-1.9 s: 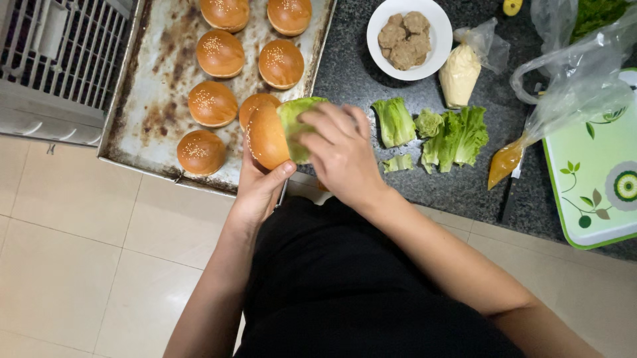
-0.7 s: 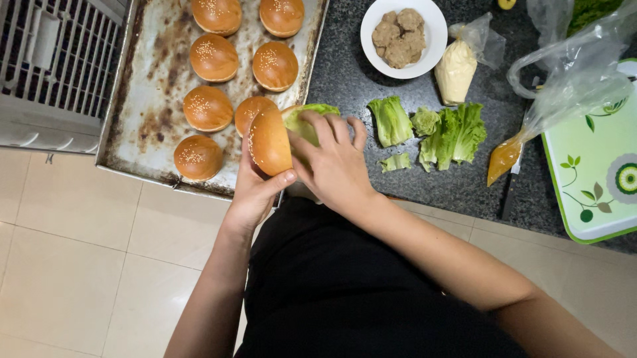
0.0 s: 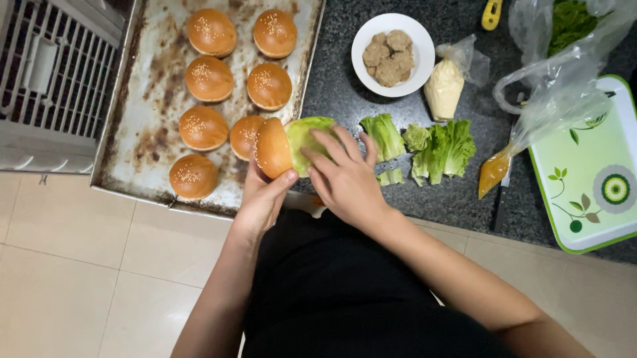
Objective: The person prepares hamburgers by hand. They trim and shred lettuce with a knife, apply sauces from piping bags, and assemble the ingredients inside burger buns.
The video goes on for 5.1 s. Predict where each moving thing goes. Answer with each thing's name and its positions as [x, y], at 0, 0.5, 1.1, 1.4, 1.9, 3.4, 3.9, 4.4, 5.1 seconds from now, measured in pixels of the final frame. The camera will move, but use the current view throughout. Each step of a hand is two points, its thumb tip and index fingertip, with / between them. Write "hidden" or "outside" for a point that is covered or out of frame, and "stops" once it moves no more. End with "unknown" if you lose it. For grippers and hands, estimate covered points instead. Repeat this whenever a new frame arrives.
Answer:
sesame burger bun: [275, 148] [296, 129] [307, 120] [302, 120] [293, 131] [298, 136] [295, 142] [289, 148] [289, 148]
flat lettuce piece: [307, 139] [333, 130] [344, 125] [339, 123] [328, 128] [338, 143] [338, 153] [332, 161] [333, 162]
small meat patty: hidden hidden [388, 81] [393, 76] [321, 123] [327, 137] [326, 146] [323, 150] [323, 151]
piping bag of mayonnaise: [445, 87] [445, 87] [445, 87] [445, 87] [445, 87] [534, 25] [468, 99] [396, 117] [390, 115]
left hand: [294, 172]/[271, 134] [311, 150]/[291, 118] [323, 142]/[301, 107] [319, 144]/[297, 107] [318, 158]/[278, 111] [314, 162]/[292, 120] [307, 170]/[289, 126] [300, 176]/[286, 132] [298, 179]/[280, 131]
right hand: [310, 174]/[304, 152] [382, 107]/[387, 96] [382, 90]/[398, 76] [393, 81]/[399, 81] [326, 122]/[333, 105] [562, 34]/[532, 5] [531, 47]/[488, 70] [467, 48]/[390, 69] [447, 64]/[399, 88]

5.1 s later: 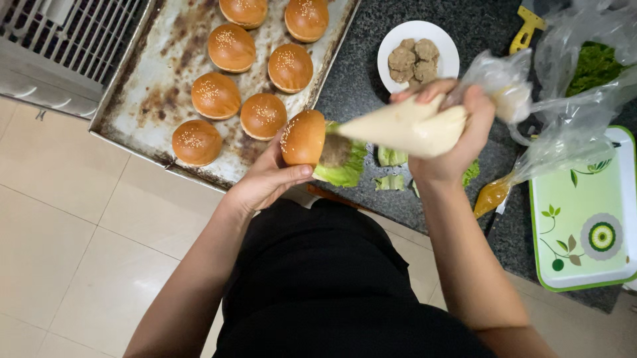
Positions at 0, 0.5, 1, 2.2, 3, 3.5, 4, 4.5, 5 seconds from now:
sesame burger bun: [305, 139] [298, 137] [296, 137] [250, 171] [250, 165] [261, 167] stops
flat lettuce piece: [343, 162] [338, 154] [337, 153] [274, 180] [270, 177] [275, 182] stops
long lettuce leaf: [442, 170] [442, 170] [442, 170] [442, 170] [442, 170] [442, 170] [442, 170] [461, 174] [442, 169]
piping bag of mayonnaise: [413, 126] [410, 157] [432, 132] [404, 144] [365, 145] [333, 119] [351, 122] stops
left hand: [308, 169]/[298, 122] [304, 166]/[297, 124] [301, 167]/[296, 126] [228, 158]/[244, 144] [252, 163]/[245, 141] [262, 147]/[255, 125] [299, 143]/[302, 100] [368, 186]/[377, 155] [389, 179]/[390, 163]
right hand: [477, 91]/[427, 104] [470, 111]/[429, 127] [489, 97]/[444, 119] [443, 108]/[417, 107] [392, 110]/[369, 117] [345, 102]/[362, 106] [404, 178]/[405, 173] [435, 186]/[458, 189] [452, 177]/[447, 177]

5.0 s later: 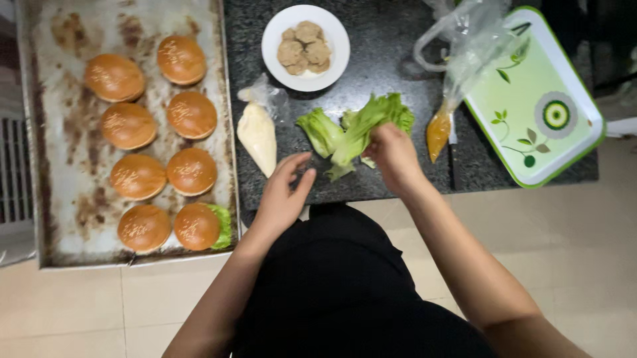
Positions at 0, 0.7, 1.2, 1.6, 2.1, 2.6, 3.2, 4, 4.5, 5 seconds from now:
sesame burger bun: [191, 171] [191, 171] [191, 171] [210, 166] [213, 168] [230, 169] [234, 185] [279, 165] [271, 176] [268, 180]
long lettuce leaf: [358, 132] [275, 168] [288, 170] [286, 176] [280, 176] [252, 165] [329, 140] stops
piping bag of orange sauce: [439, 131] [439, 131] [439, 131] [439, 131] [439, 131] [439, 131] [437, 131] [451, 114] [322, 166] [326, 165]
left hand: [313, 173]/[308, 154] [276, 178]/[275, 177] [209, 201]/[205, 149] [220, 174]/[179, 148] [222, 194]/[192, 146] [240, 189]/[211, 160] [232, 192]/[226, 169] [289, 181]/[271, 145] [268, 190]/[252, 148] [276, 212]/[256, 157]
right hand: [376, 129]/[372, 132] [287, 179]/[293, 161] [298, 181]/[293, 160] [296, 186]/[292, 165] [293, 184]/[290, 160] [278, 165]/[272, 144] [396, 110]/[409, 97] [496, 84]/[465, 91] [377, 98]/[356, 151] [370, 98]/[364, 147]

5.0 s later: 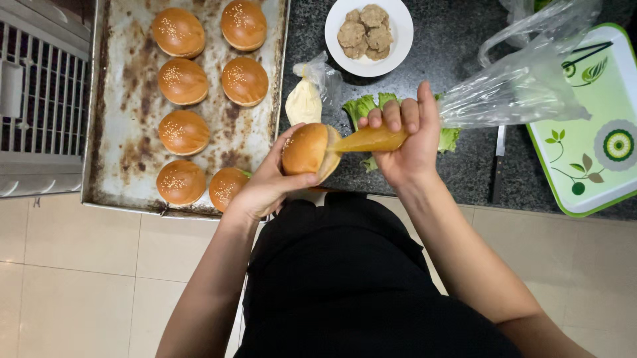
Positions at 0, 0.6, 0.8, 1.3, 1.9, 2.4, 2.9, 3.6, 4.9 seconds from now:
sesame burger bun: [310, 152] [307, 157] [301, 154] [297, 152] [300, 145] [272, 144] [237, 154] [272, 145] [310, 141]
frilly lettuce leaf: [430, 119] [430, 119] [430, 119] [430, 119] [430, 119] [430, 119] [430, 119] [434, 109] [389, 108]
piping bag of orange sauce: [378, 138] [359, 148] [358, 149] [363, 151] [467, 124] [491, 121] stops
left hand: [314, 181]/[303, 126] [309, 189]/[300, 127] [305, 189]/[295, 124] [302, 184]/[289, 120] [305, 173]/[287, 116] [280, 170]/[255, 121] [246, 177]/[217, 134] [279, 172]/[255, 123] [316, 170]/[293, 116]
right hand: [432, 83]/[415, 131] [407, 94]/[384, 149] [413, 89]/[387, 148] [412, 97]/[389, 153] [479, 101]/[492, 98] [378, 106]/[379, 98] [351, 66]/[352, 59] [411, 110]/[425, 109] [394, 127]/[407, 120]

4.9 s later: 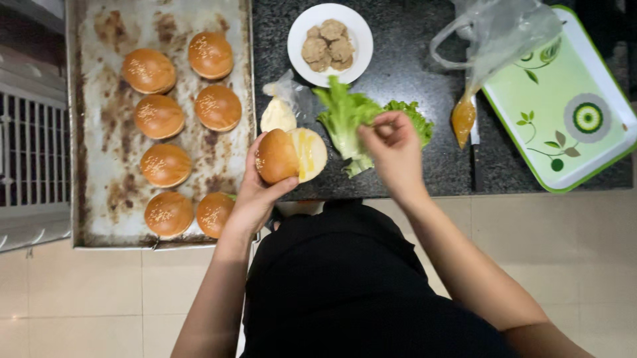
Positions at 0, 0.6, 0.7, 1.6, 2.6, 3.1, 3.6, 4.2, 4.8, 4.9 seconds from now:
sesame burger bun: [286, 156] [260, 161] [260, 160] [261, 156] [251, 134] [252, 149] [252, 157] [246, 160] [250, 167] [249, 173]
frilly lettuce leaf: [347, 115] [274, 141] [273, 142] [281, 146] [270, 117] [254, 126] [249, 140] [252, 151] [257, 159] [258, 165]
small meat patty: hidden hidden hidden [336, 49] [332, 54] [277, 133] hidden hidden hidden hidden
left hand: [296, 183]/[266, 134] [287, 185]/[243, 135] [286, 185]/[242, 135] [282, 180]/[246, 131] [269, 157]/[234, 113] [276, 173]/[232, 123] [258, 181]/[230, 134] [221, 164]/[223, 139] [229, 175]/[232, 136] [240, 192]/[226, 141]
right hand: [364, 130]/[376, 122] [293, 159]/[302, 140] [294, 159]/[305, 134] [330, 111]/[326, 104] [338, 53]/[345, 56] [279, 136]/[286, 130] [283, 140]/[287, 122] [305, 135]/[292, 138] [281, 117]/[303, 113] [271, 111]/[302, 96]

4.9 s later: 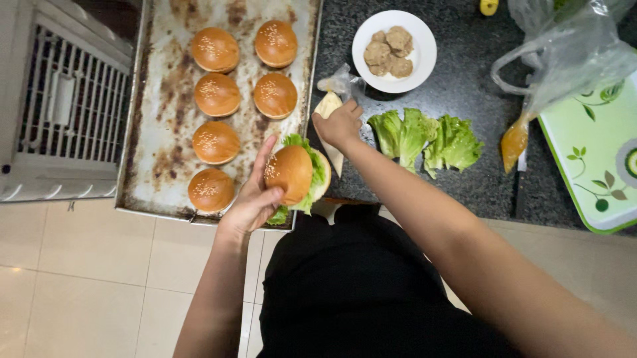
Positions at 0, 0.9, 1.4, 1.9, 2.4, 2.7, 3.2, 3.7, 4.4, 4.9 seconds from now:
sesame burger bun: [292, 175] [272, 173] [284, 170] [282, 170] [285, 168] [286, 170] [276, 151] stops
frilly lettuce leaf: [315, 171] [299, 166] [310, 162] [308, 162] [310, 161] [312, 163] [276, 126] [282, 127] [286, 131] [286, 131]
small meat patty: hidden [297, 170] [312, 163] [308, 164] [310, 166] [312, 167] hidden hidden hidden hidden
piping bag of mayonnaise: [329, 117] [435, 129] [371, 161] [369, 165] [381, 169] [385, 159] [410, 154] [384, 160] [334, 133] [334, 133]
left hand: [282, 192]/[273, 139] [265, 198]/[267, 141] [279, 193]/[280, 138] [278, 193]/[276, 139] [279, 191]/[278, 138] [279, 193]/[279, 137] [263, 148]/[257, 126] [280, 148]/[258, 126] [308, 175]/[304, 158] [341, 162]/[343, 148]
right hand: [315, 117]/[347, 108] [477, 67]/[449, 80] [442, 103]/[400, 148] [431, 107]/[387, 148] [449, 106]/[402, 145] [455, 105]/[400, 138] [459, 124]/[433, 122] [413, 123]/[394, 131] [359, 142]/[367, 134] [464, 166]/[488, 146]

